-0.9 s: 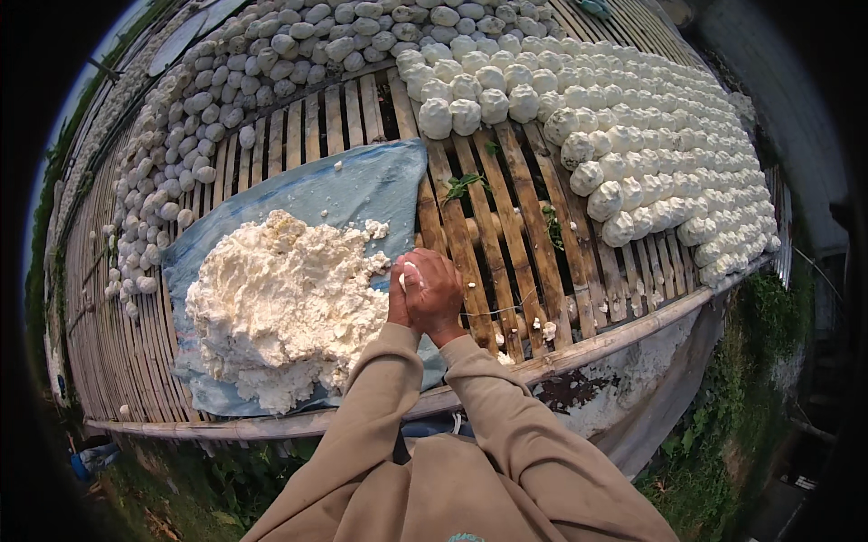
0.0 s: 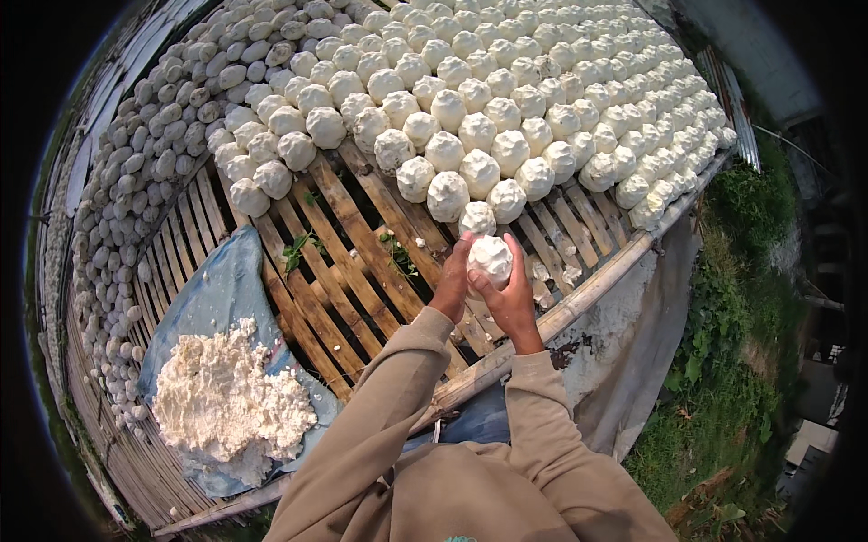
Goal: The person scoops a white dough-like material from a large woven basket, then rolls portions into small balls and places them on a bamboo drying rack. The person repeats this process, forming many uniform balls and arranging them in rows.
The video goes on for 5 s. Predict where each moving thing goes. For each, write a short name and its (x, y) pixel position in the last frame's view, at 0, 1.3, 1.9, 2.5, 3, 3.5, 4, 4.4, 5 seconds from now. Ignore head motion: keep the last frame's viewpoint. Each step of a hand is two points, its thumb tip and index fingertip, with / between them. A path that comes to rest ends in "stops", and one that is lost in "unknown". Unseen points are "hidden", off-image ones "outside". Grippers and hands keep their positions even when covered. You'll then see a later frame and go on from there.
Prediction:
white dough ball: (490, 259) (578, 189) stops
white dough ball: hidden hidden (259, 390) (249, 419) (264, 399) (329, 349) (483, 285) (564, 208) (555, 209)
left hand: (461, 231)/(486, 235) (307, 415)/(271, 403) (239, 375)/(256, 371) (237, 419)/(248, 391) (245, 391)/(270, 365) (291, 333)/(325, 314) (452, 264)/(477, 262) (482, 268)/(490, 269) (263, 414)/(252, 408)
right hand: (478, 265)/(502, 239) (315, 420)/(279, 397) (269, 406)/(269, 375) (225, 414)/(225, 400) (242, 394)/(243, 369) (317, 335)/(337, 305) (465, 290)/(501, 261) (547, 208)/(583, 207) (315, 419)/(291, 387)

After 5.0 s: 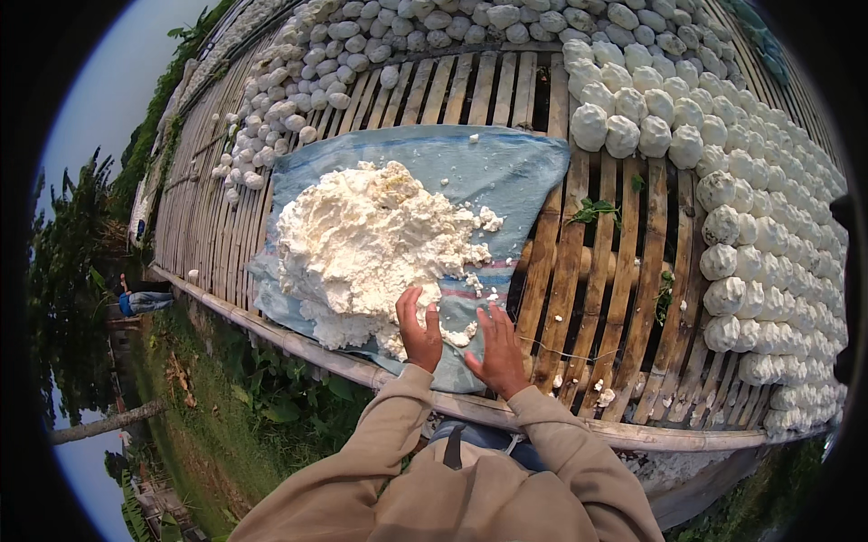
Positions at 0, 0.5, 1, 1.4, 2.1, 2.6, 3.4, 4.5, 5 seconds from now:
white dough ball: hidden (405, 307) (407, 282) (448, 305) (592, 328) (696, 382) (735, 368) stops
white dough ball: hidden hidden hidden hidden hidden hidden hidden (423, 262) (379, 270)
left hand: (432, 307)/(421, 291) (394, 289)/(396, 280) (390, 263)/(425, 258) (421, 278)/(468, 274) (569, 292)/(598, 304) (695, 337)/(697, 344) (512, 318)/(508, 305) (421, 252)/(424, 246) (356, 259)/(389, 241)
right hand: (470, 352)/(483, 310) (424, 293)/(413, 292) (422, 250)/(433, 238) (444, 277)/(454, 262) (596, 322)/(622, 301) (688, 380)/(704, 370) (590, 343)/(631, 325) (416, 285)/(428, 256) (366, 243)/(375, 228)

